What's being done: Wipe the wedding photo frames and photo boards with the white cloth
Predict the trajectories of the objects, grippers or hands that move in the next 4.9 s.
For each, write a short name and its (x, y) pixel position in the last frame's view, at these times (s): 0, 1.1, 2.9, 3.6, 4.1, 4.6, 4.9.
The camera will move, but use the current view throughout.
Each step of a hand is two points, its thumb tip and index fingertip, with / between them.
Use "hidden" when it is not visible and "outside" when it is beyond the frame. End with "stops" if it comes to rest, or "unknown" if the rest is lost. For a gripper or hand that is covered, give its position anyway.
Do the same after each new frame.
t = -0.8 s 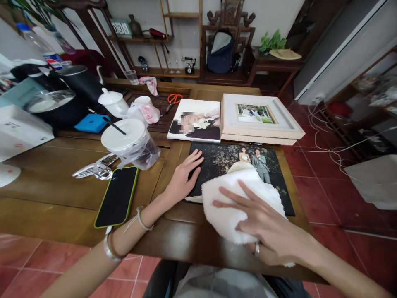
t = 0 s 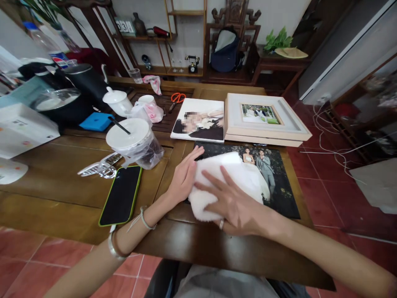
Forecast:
white fluffy cloth: (227, 184) (228, 191) (341, 272) (307, 212) (295, 191) (280, 178) (277, 175)
wedding photo board with white back and wooden stand: (247, 162) (247, 162) (389, 150) (245, 193) (240, 189) (232, 185) (232, 185)
left hand: (195, 161)/(206, 152) (197, 160)/(193, 145) (215, 194)/(201, 168) (192, 159)/(196, 164) (200, 158)/(199, 164) (208, 176)/(192, 168) (205, 178)/(196, 163)
right hand: (220, 221)/(204, 215) (226, 228)/(212, 223) (390, 213)/outside unknown

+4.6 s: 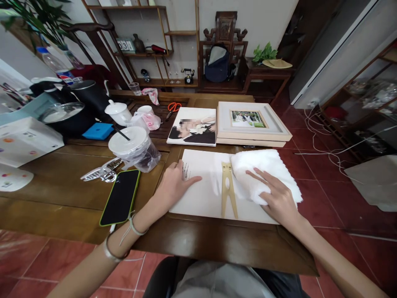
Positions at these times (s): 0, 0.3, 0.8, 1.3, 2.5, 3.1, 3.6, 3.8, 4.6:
white fluffy cloth: (265, 175) (263, 172) (262, 173) (262, 173) (267, 196) (256, 170) (269, 216) (267, 214) (245, 180)
left hand: (201, 176)/(186, 169) (198, 178)/(190, 165) (201, 172)/(201, 158) (198, 169)/(197, 156) (196, 169)/(197, 156) (193, 167)/(198, 156) (193, 166)/(197, 156) (194, 166)/(198, 156) (192, 169)/(198, 159)
right hand: (265, 194)/(263, 206) (262, 191)/(261, 202) (259, 191)/(259, 202) (259, 191)/(259, 203) (269, 227)/(257, 228) (252, 183)/(246, 184) (276, 253)/(268, 256) (280, 249)/(273, 255) (238, 205)/(230, 204)

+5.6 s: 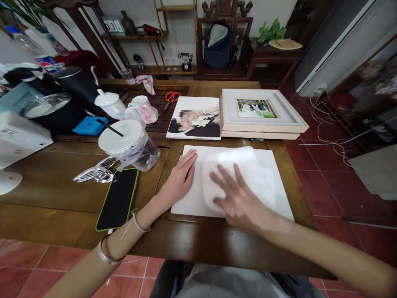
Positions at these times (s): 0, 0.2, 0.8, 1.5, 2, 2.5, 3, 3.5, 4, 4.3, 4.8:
white fluffy cloth: (238, 179) (239, 227) (250, 164) (278, 212) (235, 162) (236, 206) (218, 161) (235, 220) (240, 164) (232, 211) (274, 171)
left hand: (195, 167)/(201, 155) (195, 167)/(202, 155) (195, 167)/(201, 155) (195, 167)/(201, 155) (196, 167)/(202, 155) (196, 167)/(203, 154) (189, 164)/(194, 146) (196, 166)/(202, 158) stops
right hand: (220, 208)/(213, 203) (216, 264)/(217, 261) (242, 169)/(234, 168) (289, 248)/(284, 256) (215, 182)/(210, 175) (223, 238)/(215, 232) (205, 187)/(196, 179) (228, 268)/(216, 260) (226, 181)/(218, 172) (211, 243)/(209, 241) (264, 177)/(266, 181)

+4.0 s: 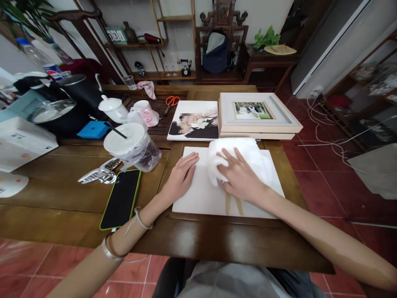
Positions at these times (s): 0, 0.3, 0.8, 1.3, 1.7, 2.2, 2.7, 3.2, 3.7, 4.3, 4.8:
white fluffy cloth: (238, 163) (231, 209) (270, 170) (287, 219) (270, 173) (269, 172) (270, 177) (252, 176) (245, 173) (241, 214) (231, 160)
right hand: (225, 181)/(217, 172) (211, 239)/(209, 238) (261, 175)/(263, 179) (302, 259)/(274, 255) (266, 184)/(270, 188) (271, 196)/(258, 196) (273, 190)/(263, 189) (252, 206)/(240, 204) (242, 193)/(235, 195) (241, 257)/(221, 243) (224, 175)/(216, 169)

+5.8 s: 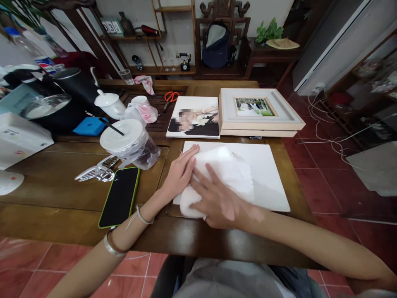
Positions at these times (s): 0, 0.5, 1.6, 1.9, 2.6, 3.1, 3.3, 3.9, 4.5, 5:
white fluffy cloth: (218, 180) (256, 180) (288, 182) (288, 188) (287, 203) (265, 159) (267, 162) (267, 167) (264, 197) (245, 158)
left hand: (197, 159)/(203, 149) (199, 169)/(205, 156) (201, 169)/(206, 158) (200, 167)/(203, 154) (200, 167)/(202, 153) (198, 165)/(201, 151) stops
right hand: (203, 213)/(189, 205) (262, 193)/(253, 195) (306, 188)/(290, 183) unknown

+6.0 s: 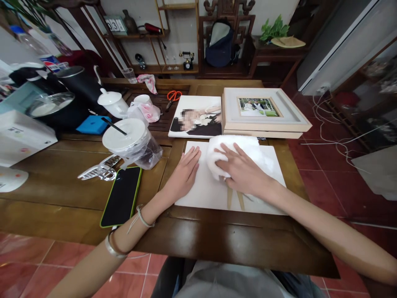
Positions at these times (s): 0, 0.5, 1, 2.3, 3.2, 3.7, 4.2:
white fluffy cloth: (236, 159) (238, 210) (230, 164) (243, 155) (284, 159) (269, 163) (284, 217)
left hand: (199, 165)/(204, 152) (198, 165)/(205, 153) (195, 158)/(202, 149) (206, 172)/(209, 157) (204, 169)/(209, 158) (203, 168)/(209, 158) unknown
right hand: (228, 175)/(214, 166) (226, 242)/(212, 237) (219, 183)/(209, 174) (241, 156)/(237, 154) (294, 176)/(276, 157) (268, 185)/(260, 186) (308, 257)/(284, 251)

